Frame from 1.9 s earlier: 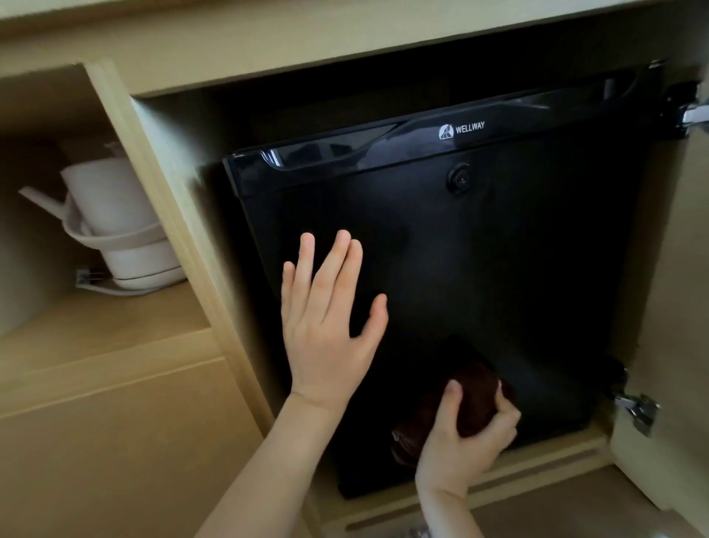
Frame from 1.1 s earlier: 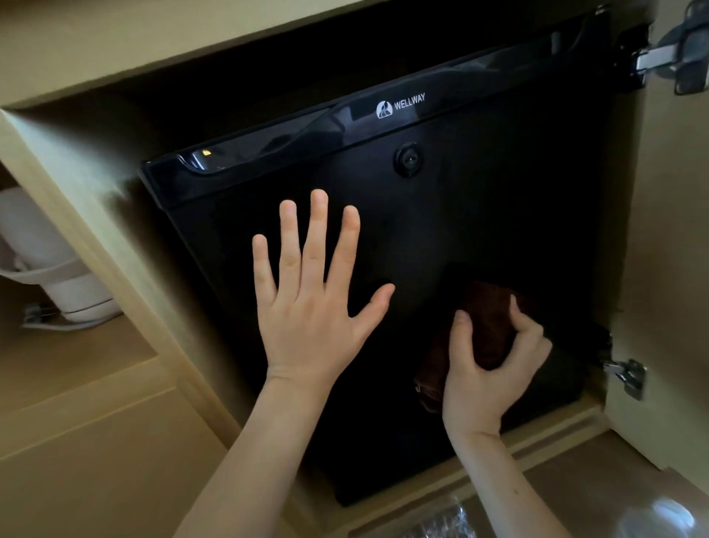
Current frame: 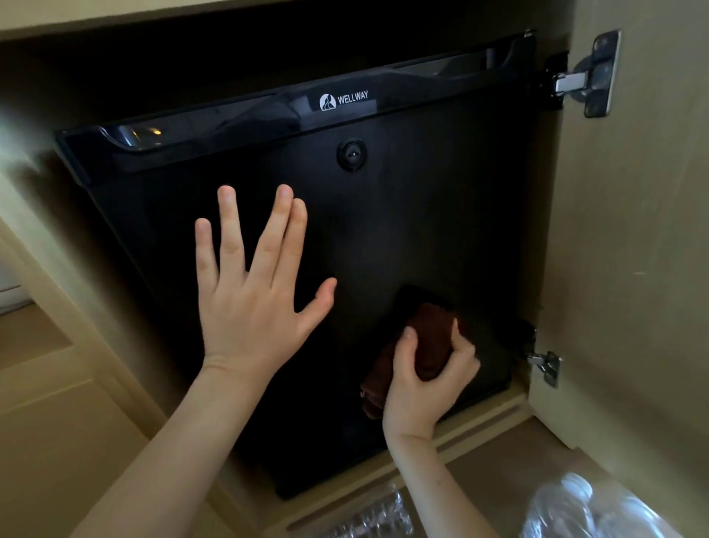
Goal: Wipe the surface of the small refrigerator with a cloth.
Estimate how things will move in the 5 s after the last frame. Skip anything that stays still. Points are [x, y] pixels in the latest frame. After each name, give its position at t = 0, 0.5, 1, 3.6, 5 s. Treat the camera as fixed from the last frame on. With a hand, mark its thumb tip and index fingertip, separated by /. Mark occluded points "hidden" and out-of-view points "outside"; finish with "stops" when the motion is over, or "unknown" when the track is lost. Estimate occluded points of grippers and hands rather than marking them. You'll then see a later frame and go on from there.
dark brown cloth: [419, 353] [415, 337] [429, 319] [349, 380] [246, 225]
left hand: [322, 267]/[286, 197] [321, 268]/[304, 206] [362, 276]/[360, 216] [274, 338]/[238, 277] [171, 316]/[136, 253]
right hand: [410, 331]/[440, 324] [403, 315]/[438, 304] [413, 300]/[448, 286] [344, 369]/[380, 369] [227, 246]/[244, 177]

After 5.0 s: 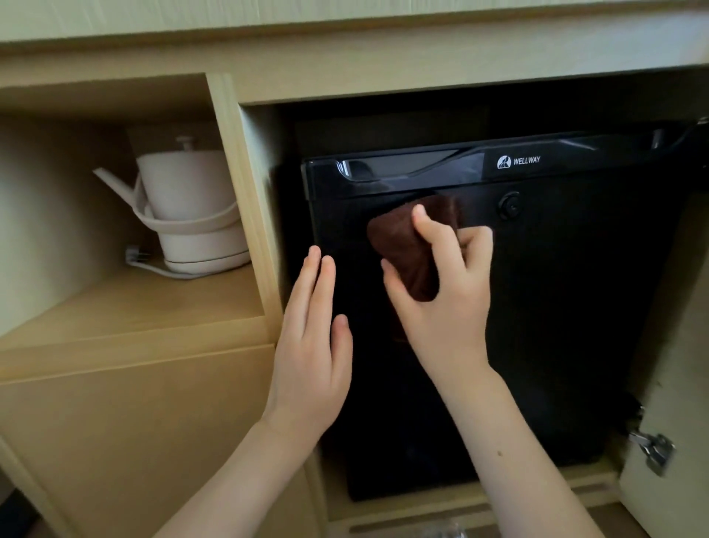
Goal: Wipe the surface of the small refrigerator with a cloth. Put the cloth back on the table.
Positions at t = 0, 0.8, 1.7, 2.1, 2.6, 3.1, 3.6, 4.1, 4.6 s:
dark brown cloth: [412, 250] [413, 386] [440, 478] outside outside hidden hidden outside outside
left hand: [336, 310]/[324, 255] [362, 320]/[327, 258] [364, 398]/[361, 363] outside unknown
right hand: [390, 263]/[422, 212] [393, 399]/[420, 355] [417, 461]/[443, 427] outside/[452, 525] unknown

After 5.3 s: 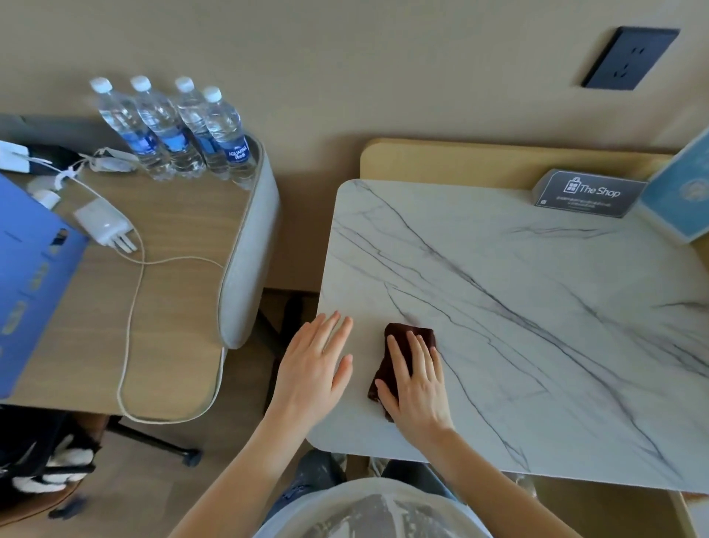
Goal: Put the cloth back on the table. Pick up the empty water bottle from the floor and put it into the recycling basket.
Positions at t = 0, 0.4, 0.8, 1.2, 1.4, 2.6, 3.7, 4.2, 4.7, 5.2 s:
dark brown cloth: [403, 364] [389, 321] [373, 238] [368, 204] [371, 210] stops
left hand: [348, 351]/[345, 319] [333, 312]/[331, 287] [324, 256]/[321, 235] [323, 243]/[317, 229] [326, 242]/[321, 230] [386, 417]/[372, 374] outside outside outside outside
right hand: [382, 377]/[395, 340] [370, 330]/[382, 294] [358, 239]/[367, 213] [358, 204]/[367, 183] [369, 225]/[374, 205] [464, 407]/[472, 372] outside outside outside outside

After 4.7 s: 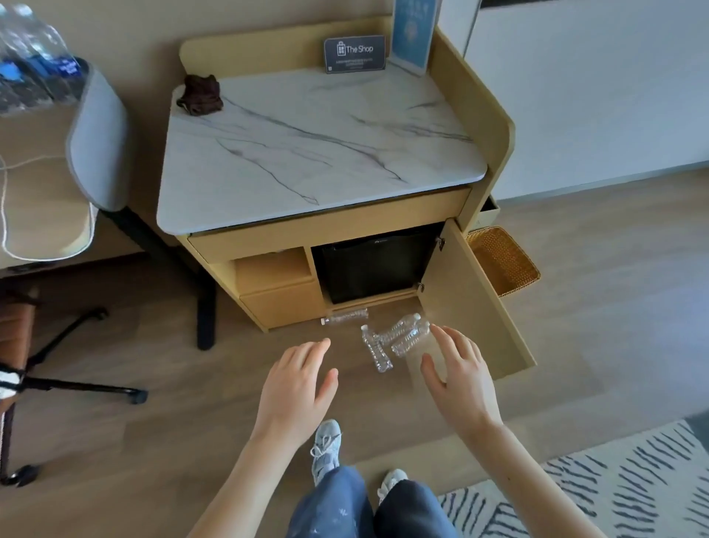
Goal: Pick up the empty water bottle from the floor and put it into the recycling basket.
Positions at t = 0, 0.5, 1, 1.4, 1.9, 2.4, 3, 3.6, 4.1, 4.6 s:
empty clear plastic bottle: [346, 317] [346, 317] [346, 317] [346, 317] [344, 317] [342, 321] [341, 333] [340, 334] [340, 353] [348, 324]
empty clear plastic bottle: [376, 348] [376, 348] [376, 348] [376, 348] [374, 343] [375, 343] [370, 344] [366, 349] [366, 352] [399, 313]
left hand: [332, 373]/[326, 344] [333, 308]/[332, 292] [357, 330]/[355, 318] [352, 335]/[350, 325] [352, 325]/[351, 314] [344, 325]/[349, 312] [335, 337]/[344, 324] [347, 333]/[340, 339] [348, 358]/[339, 358] [363, 335]/[345, 324]
right hand: [429, 361]/[434, 332] [389, 316]/[397, 299] [383, 342]/[389, 332] [368, 357]/[378, 346] [370, 353]/[381, 345] [370, 349]/[382, 342] [367, 349]/[378, 343] [363, 354]/[373, 347] [362, 358]/[373, 354] [389, 323]/[409, 317]

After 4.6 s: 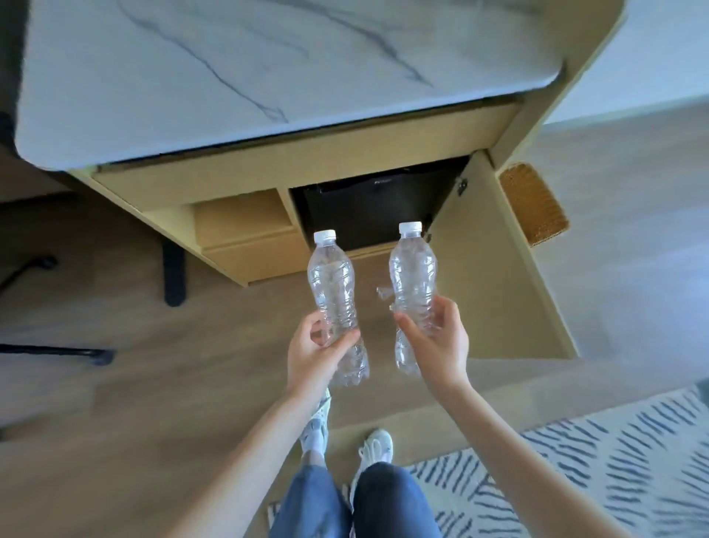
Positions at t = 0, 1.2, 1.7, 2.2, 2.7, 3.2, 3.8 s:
empty clear plastic bottle: [337, 307] outside hidden hidden hidden outside outside
empty clear plastic bottle: [413, 297] hidden hidden hidden hidden outside outside
left hand: [360, 331]/[332, 310] outside unknown
right hand: [397, 312]/[426, 298] outside unknown

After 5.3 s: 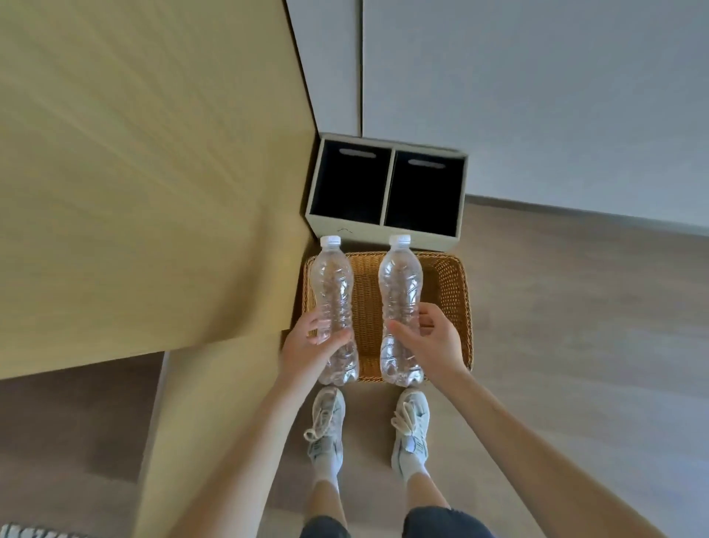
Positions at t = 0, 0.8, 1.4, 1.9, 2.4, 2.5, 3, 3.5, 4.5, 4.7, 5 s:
empty clear plastic bottle: [333, 311] [342, 312] [339, 312] [335, 335] [335, 335] [335, 335] [335, 335] [335, 335] [335, 335] hidden hidden
empty clear plastic bottle: [401, 311] [365, 311] [363, 314] [366, 323] [366, 323] [366, 323] [366, 323] [366, 323] [366, 323] [366, 323] hidden
left hand: [351, 326]/[325, 305] [349, 322]/[336, 313] [349, 323]/[329, 310] [361, 309]/[354, 289] unknown
right hand: [387, 319]/[406, 307] [358, 316]/[371, 310] [359, 314]/[377, 307] [402, 296]/[409, 283] unknown

